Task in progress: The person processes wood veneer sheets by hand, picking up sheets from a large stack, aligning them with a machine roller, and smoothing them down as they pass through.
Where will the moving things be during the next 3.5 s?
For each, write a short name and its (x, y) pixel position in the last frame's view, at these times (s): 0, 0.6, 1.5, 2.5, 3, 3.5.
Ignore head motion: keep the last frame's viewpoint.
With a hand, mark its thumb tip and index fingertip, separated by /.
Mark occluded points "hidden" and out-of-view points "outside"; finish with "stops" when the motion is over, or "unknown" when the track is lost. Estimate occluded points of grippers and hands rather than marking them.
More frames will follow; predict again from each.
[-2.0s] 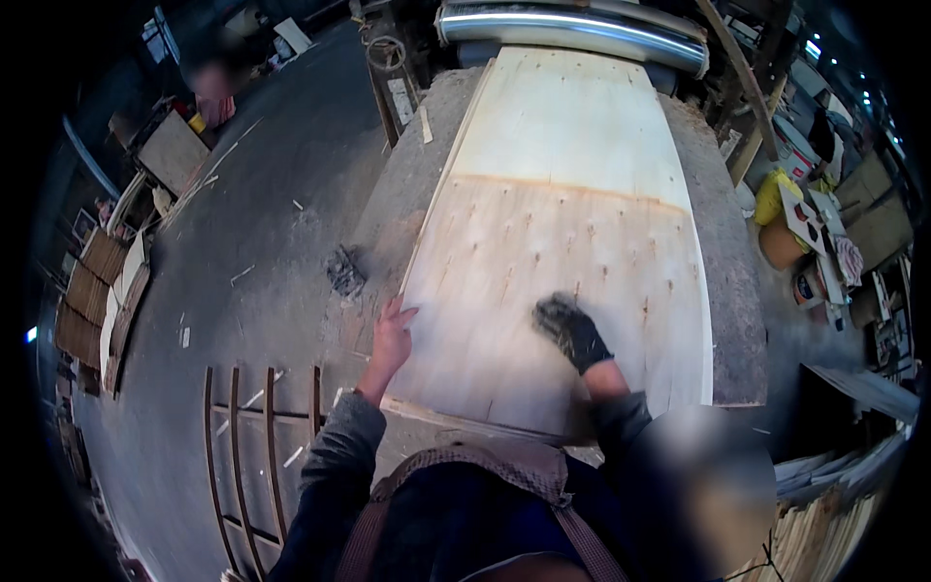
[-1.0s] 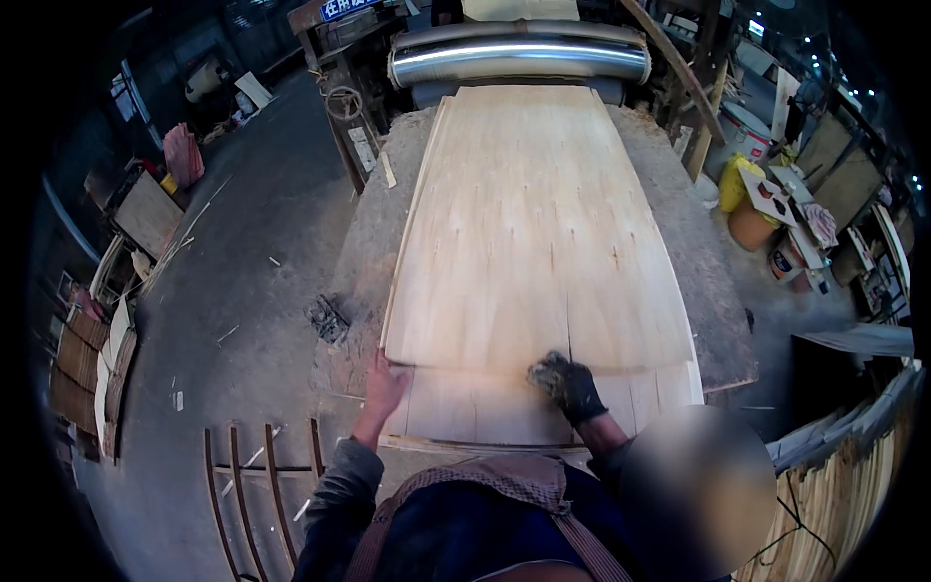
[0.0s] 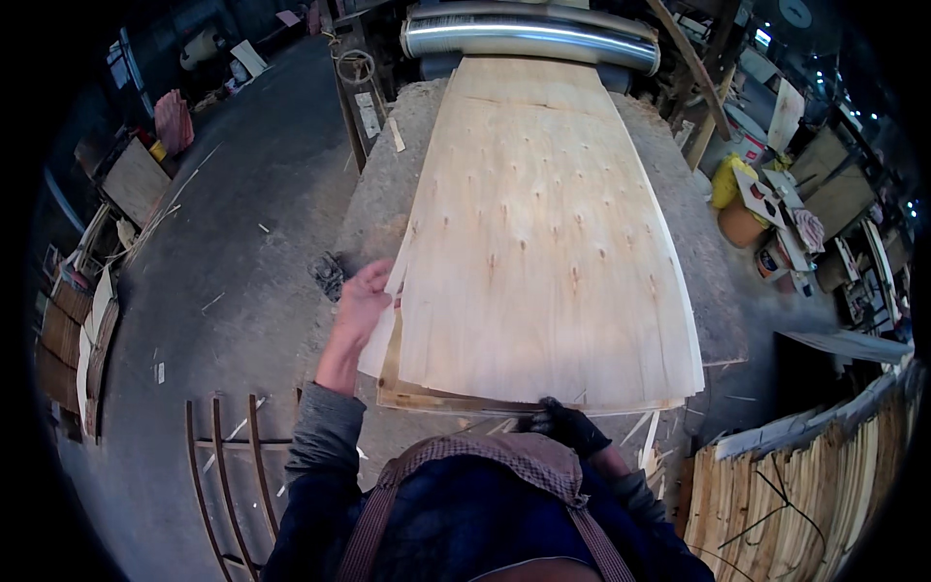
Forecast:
tan veneer sheet with split edge: (535, 233) (552, 169) (535, 86) hidden hidden hidden
white veneer sheet with few dark knots: hidden (524, 361) (539, 234) (561, 126) (562, 70) (562, 70)
white veneer sheet with few dark knots: hidden hidden hidden (538, 309) (541, 240) (539, 199)
left hand: (391, 303)/(396, 264) (409, 344)/(385, 316) (390, 312)/(399, 283) (407, 350)/(389, 324) (410, 318)/(408, 297) (404, 326)/(389, 300)
right hand: (546, 406)/(534, 405) (550, 304)/(542, 304) (539, 407)/(526, 401) (543, 260)/(535, 252) (535, 402)/(523, 400) (567, 347)/(553, 351)

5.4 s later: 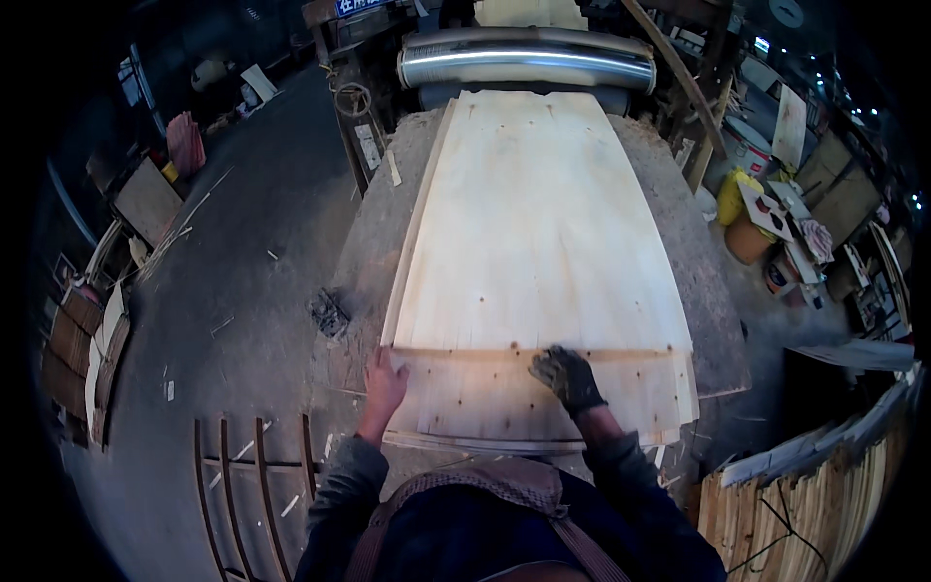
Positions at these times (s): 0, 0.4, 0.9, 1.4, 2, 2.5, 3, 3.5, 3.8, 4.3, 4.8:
white veneer sheet with few dark knots: (532, 207) (544, 150) (521, 97) (521, 97) hidden hidden hidden hidden hidden hidden hidden
tan streaked veneer sheet: (516, 397) (516, 397) (525, 267) (529, 229) (531, 162) (497, 112) (497, 112) hidden hidden hidden hidden
white veneer sheet with many orange knots: hidden hidden hidden (500, 416) (500, 416) (519, 273) (526, 238) (537, 182) (499, 153) (499, 153) hidden
veneer sheet with wavy brown grain: hidden hidden hidden hidden hidden hidden (537, 331) (537, 331) (537, 331) (503, 293) (526, 218)
left hand: (407, 371)/(387, 345) (398, 380)/(377, 354) (384, 359)/(389, 329) (385, 360)/(373, 334) (406, 391)/(394, 366) (389, 363)/(394, 335) (384, 370)/(374, 344) (406, 393)/(384, 364) (394, 379)/(387, 356) (378, 340)/(378, 316) (395, 381)/(378, 355)
right hand: (559, 350)/(551, 349) (523, 316)/(517, 307) (527, 433)/(513, 429) (553, 376)/(544, 380) (530, 308)/(520, 303) (532, 429)/(517, 431) (545, 390)/(537, 392) (532, 287)/(524, 281) (519, 376)/(505, 371) (536, 435)/(522, 440) (536, 349)/(529, 352)

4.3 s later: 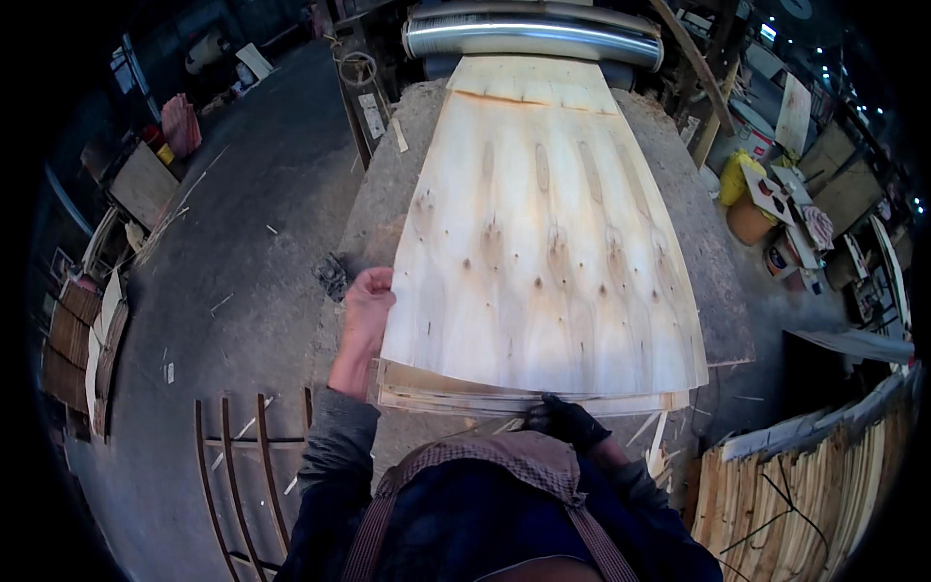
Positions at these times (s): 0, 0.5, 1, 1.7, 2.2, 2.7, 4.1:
veneer sheet with wavy brown grain: (541, 233) (550, 173) (552, 128) (531, 68) hidden hidden hidden
pale veneer sheet with three large knots: hidden (523, 366) (523, 366) (537, 221) (537, 174) (535, 123) hidden
left hand: (392, 299)/(393, 274) (406, 344)/(388, 318) (407, 348)/(391, 322) (376, 305)/(372, 270) (416, 358)/(385, 330) (414, 355)/(401, 323) (449, 320)/(435, 295)
right hand: (548, 399)/(535, 404) (550, 311)/(542, 315) (538, 271)/(527, 268) (551, 391)/(539, 391) (534, 284)/(524, 287) (525, 314)/(511, 306) (548, 413)/(533, 398)

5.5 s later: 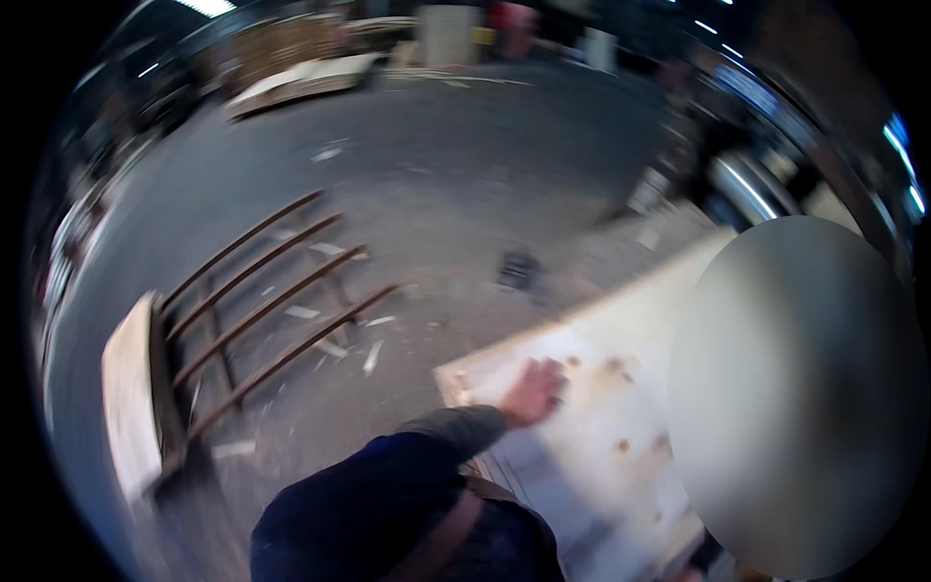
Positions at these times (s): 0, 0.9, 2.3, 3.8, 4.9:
right hand: (708, 503)/(711, 494) (598, 537)/(617, 537) unknown

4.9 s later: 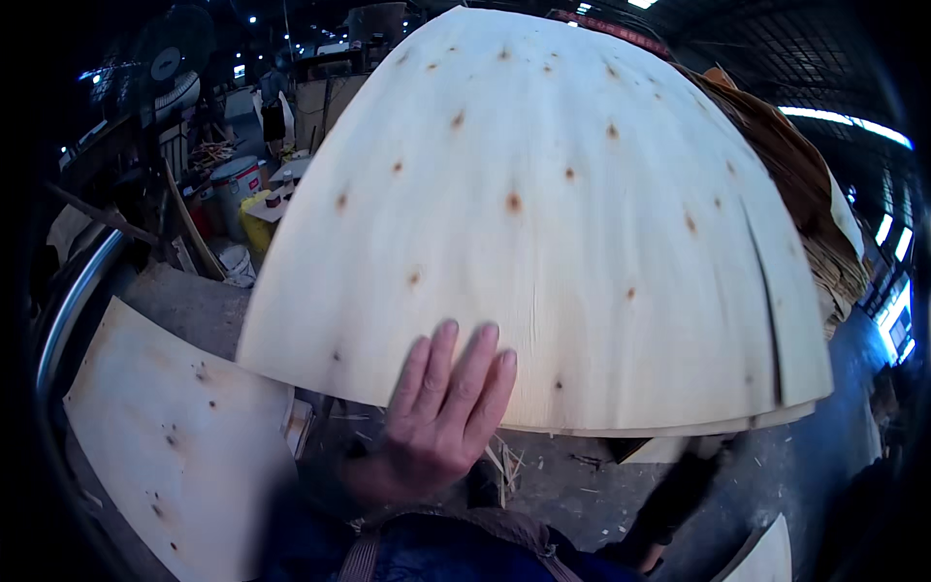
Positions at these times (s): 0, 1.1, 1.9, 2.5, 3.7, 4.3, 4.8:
bundle of veneer sheets: (538, 218) (481, 180) (208, 536) (251, 517) (258, 522) (251, 517) (172, 486)
left hand: (492, 381)/(504, 353) (373, 277)/(370, 272) unknown

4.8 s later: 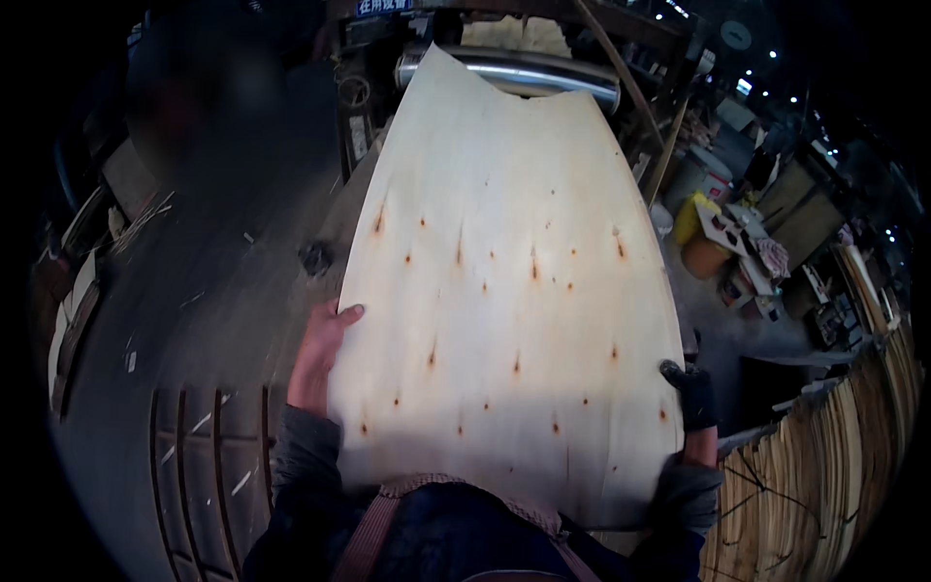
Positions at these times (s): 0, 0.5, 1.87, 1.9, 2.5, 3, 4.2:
bundle of veneer sheets: (502, 276) (498, 206) (430, 316) stops
pale veneer sheet with orange spots: hidden hidden (493, 155) (494, 154) (483, 108) hidden hidden
cream veneer sheet with tiny knots: hidden hidden (485, 304) (485, 304) (481, 214) (484, 192) (475, 102)
brown streaked veneer sheet: hidden hidden hidden hidden hidden (456, 359) (477, 209)
left hand: (361, 316)/(366, 309) (386, 249)/(377, 236) (381, 322)/(365, 298) (380, 322)/(364, 299) (367, 291)/(370, 272) (355, 288)/(349, 269) (367, 288)/(369, 263)
right hand: (668, 374)/(663, 371) (614, 288)/(626, 282) (515, 242)/(507, 241) (513, 242)/(506, 240) (478, 345)/(459, 350) (493, 358)/(500, 353) (511, 366)/(498, 368)

